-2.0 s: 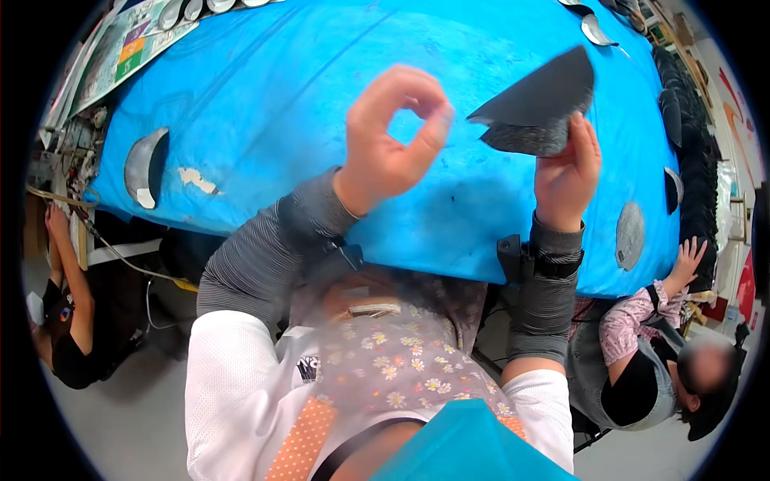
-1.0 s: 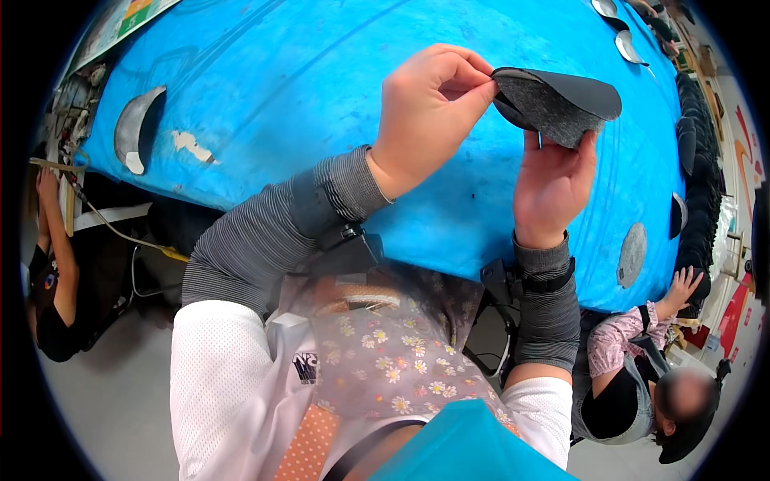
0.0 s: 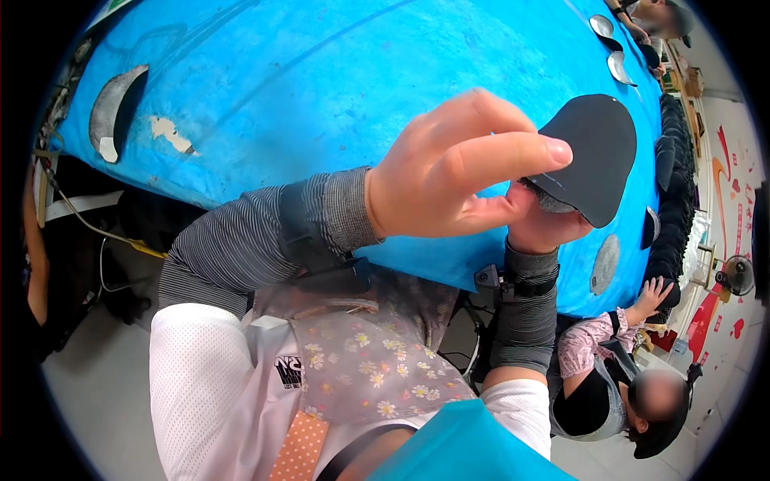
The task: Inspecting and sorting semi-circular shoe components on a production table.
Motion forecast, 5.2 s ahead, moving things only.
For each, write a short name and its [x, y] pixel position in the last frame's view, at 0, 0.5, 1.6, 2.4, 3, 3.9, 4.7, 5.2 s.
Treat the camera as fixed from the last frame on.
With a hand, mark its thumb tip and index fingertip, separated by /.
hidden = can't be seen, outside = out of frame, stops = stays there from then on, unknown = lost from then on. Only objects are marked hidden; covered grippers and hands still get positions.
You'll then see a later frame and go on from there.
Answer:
black shoe piece with grey insert: [587, 159] [586, 145] [622, 166] [599, 196] [601, 207] [615, 163] [619, 169] [608, 166]
left hand: [519, 177]/[559, 140] [523, 134]/[580, 108] [614, 109]/[614, 100] [603, 146]/[613, 134] [609, 168]/[614, 160] [630, 106]/[626, 45] [625, 107]/[623, 88] [619, 114]/[614, 99]
right hand: [609, 194]/[593, 135] [613, 178]/[594, 126] [648, 169]/[646, 161] [630, 172]/[633, 162] [622, 179]/[624, 170] [640, 176]/[668, 170] [651, 170]/[643, 156] [643, 164]/[635, 147]

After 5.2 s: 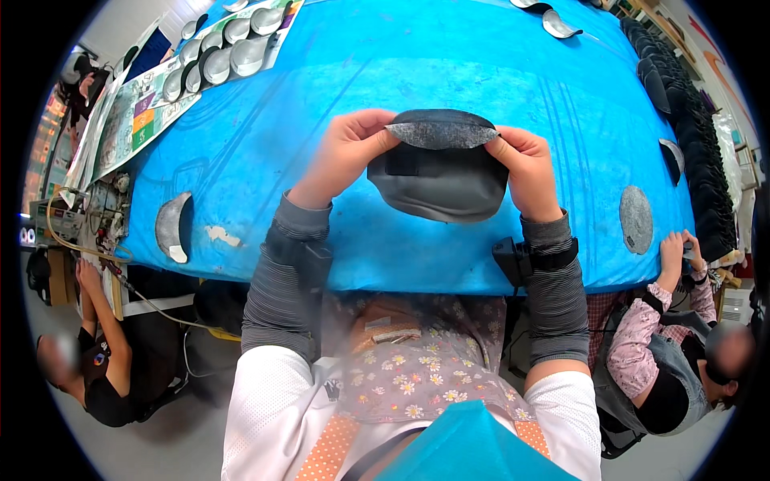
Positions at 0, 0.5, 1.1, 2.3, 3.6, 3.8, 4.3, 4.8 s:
black shoe piece with grey insert: [438, 166] [436, 189] [439, 202] [414, 179] [439, 167] [437, 156] [420, 173] [418, 168]
left hand: [405, 134]/[409, 122] [413, 156]/[427, 137] [420, 161]/[427, 158] [384, 152]/[389, 173] [424, 159]/[424, 128] [398, 139]/[406, 117] [387, 147]/[381, 91] [371, 131]/[384, 170]
right hand: [486, 137]/[476, 129] [474, 158]/[462, 142] [466, 161]/[465, 156] [459, 144]/[443, 172] [470, 157]/[496, 174] [474, 147]/[493, 171] [470, 155]/[468, 172] [460, 168]/[466, 182]

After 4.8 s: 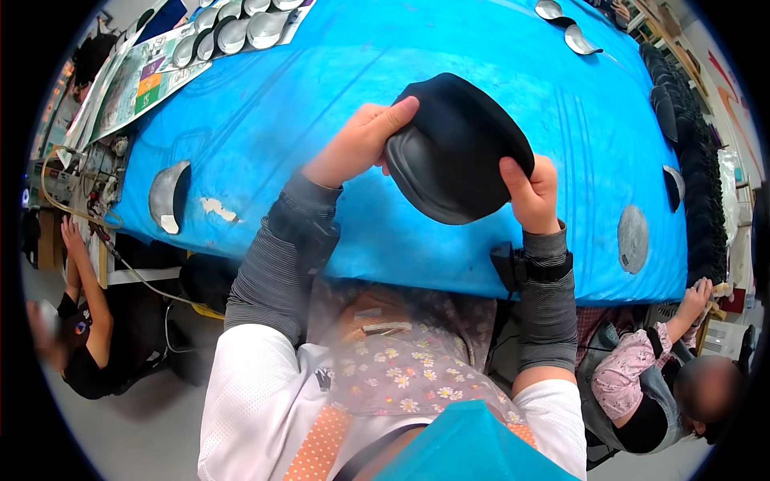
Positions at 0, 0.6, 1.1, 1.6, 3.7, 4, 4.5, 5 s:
black shoe piece with grey insert: [458, 149] [469, 121] [455, 100] [456, 104] [564, 153] [565, 149] [537, 155] [451, 204]
left hand: [415, 104]/[419, 147] [444, 124]/[443, 162] [451, 132]/[449, 157] [447, 144]/[430, 179] [554, 190]/[509, 215] [548, 178]/[495, 211] [515, 141]/[497, 182] [404, 193]/[384, 229]
right hand: [502, 155]/[503, 171] [504, 138]/[509, 155] [481, 137]/[470, 167] [470, 135]/[462, 178] [590, 143]/[564, 131] [597, 128]/[569, 139] [577, 133]/[563, 141] [498, 172]/[483, 180]

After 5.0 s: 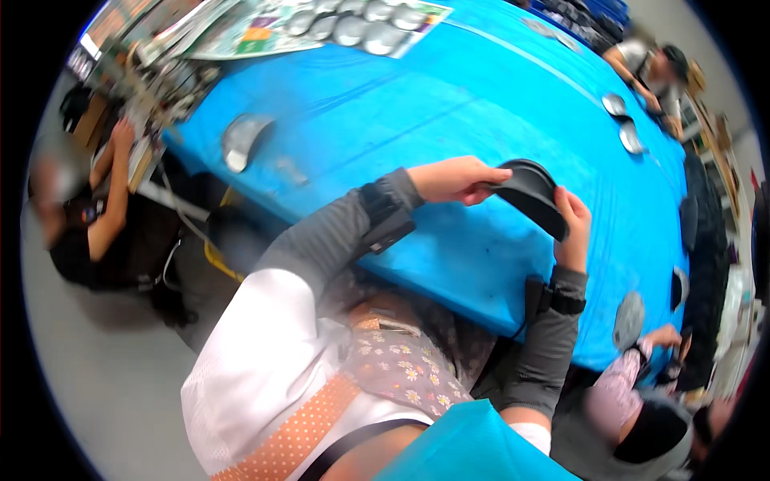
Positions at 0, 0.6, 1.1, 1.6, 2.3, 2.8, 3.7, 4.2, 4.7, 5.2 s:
black shoe piece with grey insert: [529, 196] [377, 128] hidden hidden hidden hidden hidden hidden hidden hidden
grey curved shoe piece: [245, 141] [245, 141] [245, 141] [245, 141] [245, 141] [249, 137] [372, 116] stops
printed cardboard sheet: [361, 23] [361, 23] [361, 23] [361, 23] [361, 23] [361, 23] [361, 23] [388, 2] outside outside
left hand: [507, 174]/[484, 195] [358, 166]/[373, 182] [206, 244]/[218, 250] [273, 295]/[280, 300] [281, 273]/[279, 269] [259, 157]/[205, 131] [415, 54]/[389, 19] [448, 35]/[436, 20] [464, 28]/[458, 22] [524, 35]/[510, 36]
right hand: [562, 187]/[549, 192] [516, 211]/[505, 214] [511, 211]/[504, 212] [505, 216]/[498, 216] [512, 211]/[505, 212] [532, 213]/[526, 214] [575, 204]/[568, 205] [609, 185]/[602, 185] [622, 194]/[616, 192] [626, 203]/[621, 201]

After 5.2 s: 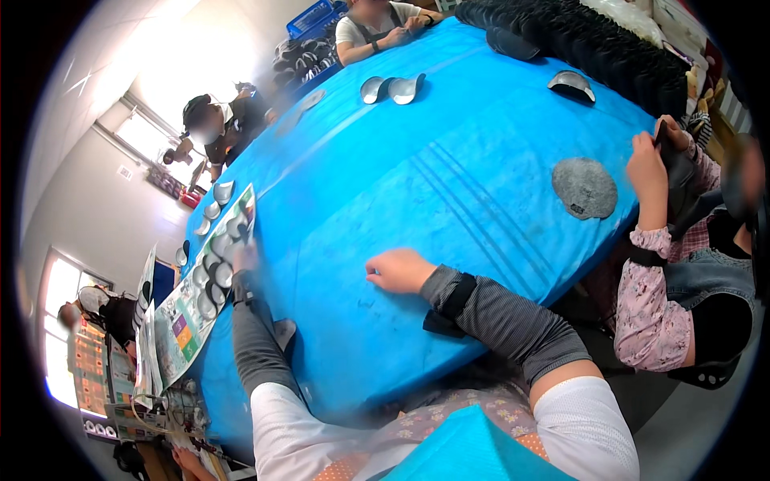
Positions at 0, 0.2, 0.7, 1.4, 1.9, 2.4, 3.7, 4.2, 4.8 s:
printed cardboard sheet: [221, 256] [257, 233] [391, 169] stops
pair of grey curved shoe pieces: [211, 299] [211, 299] [211, 299] [375, 193] [308, 243] [240, 365] [238, 391] stops
grey curved shoe piece: [223, 275] [223, 275] [223, 275] [223, 275] [223, 275] [223, 275] [223, 275] [432, 166] [422, 169]
left hand: [253, 238]/[253, 246] [296, 212]/[294, 220] [489, 186]/[494, 173] [351, 219]/[298, 213] [274, 274]/[232, 265] [216, 390]/[202, 393] [189, 349]/[185, 347] [416, 225]/[361, 194] [410, 223]/[357, 190]
right hand: [370, 276]/[373, 273] [370, 283]/[373, 280] [383, 282]/[370, 258] [355, 309]/[358, 304] [344, 327]/[347, 322] [335, 340]/[341, 334] [356, 305]/[359, 301] [364, 308]/[362, 298] [367, 319]/[361, 307]

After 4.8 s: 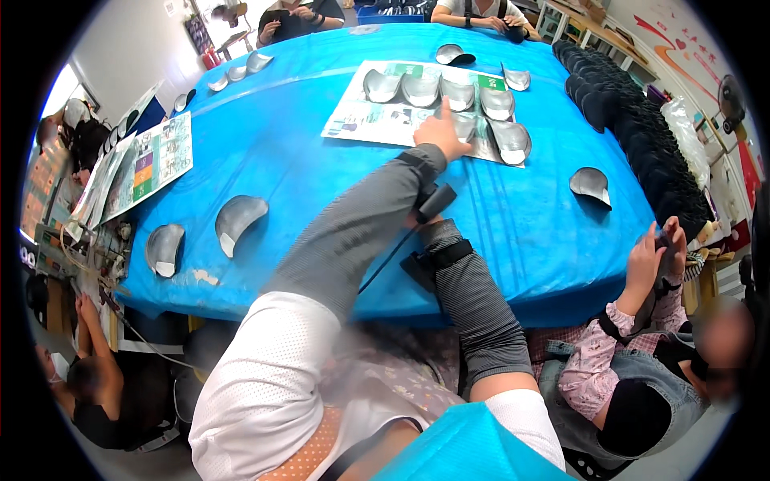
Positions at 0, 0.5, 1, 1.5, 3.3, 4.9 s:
printed cardboard sheet: [428, 111] [428, 111] [428, 111] [428, 111] [364, 111] [399, 83]
grey curved shoe piece: [461, 127] [320, 210] [195, 244] [199, 253] stops
left hand: [466, 145]/[439, 92] [298, 252]/[266, 197] [165, 303]/[127, 289] [173, 265]/[158, 251] [281, 169]/[275, 149] [294, 164]/[291, 145]
right hand: [382, 205]/[381, 191] [358, 213]/[361, 211] [323, 244]/[329, 245] [328, 220]/[330, 215] [395, 130]/[395, 124] [411, 89]/[413, 76]

